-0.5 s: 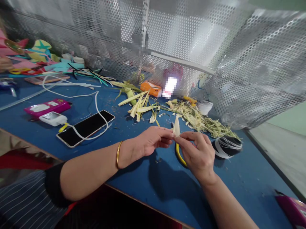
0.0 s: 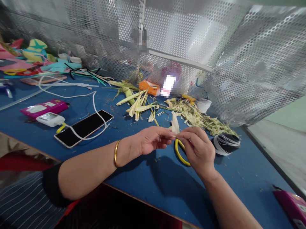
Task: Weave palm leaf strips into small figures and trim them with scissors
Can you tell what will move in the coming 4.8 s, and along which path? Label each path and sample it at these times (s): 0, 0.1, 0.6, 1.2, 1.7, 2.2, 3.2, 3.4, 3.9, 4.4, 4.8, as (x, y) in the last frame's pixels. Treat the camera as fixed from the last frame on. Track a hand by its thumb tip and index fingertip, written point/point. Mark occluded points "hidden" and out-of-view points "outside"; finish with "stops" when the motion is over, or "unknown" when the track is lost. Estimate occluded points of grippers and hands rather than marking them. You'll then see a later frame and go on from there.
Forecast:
right hand: (182, 136)/(176, 137) (182, 135)/(176, 137) (178, 134)/(175, 138) (177, 135)/(176, 137) (177, 134)/(178, 136) (177, 135)/(174, 135) (178, 134)/(180, 135) (179, 134)/(183, 131) (179, 135)/(182, 133) (178, 134)/(182, 133) (179, 135)/(175, 133)

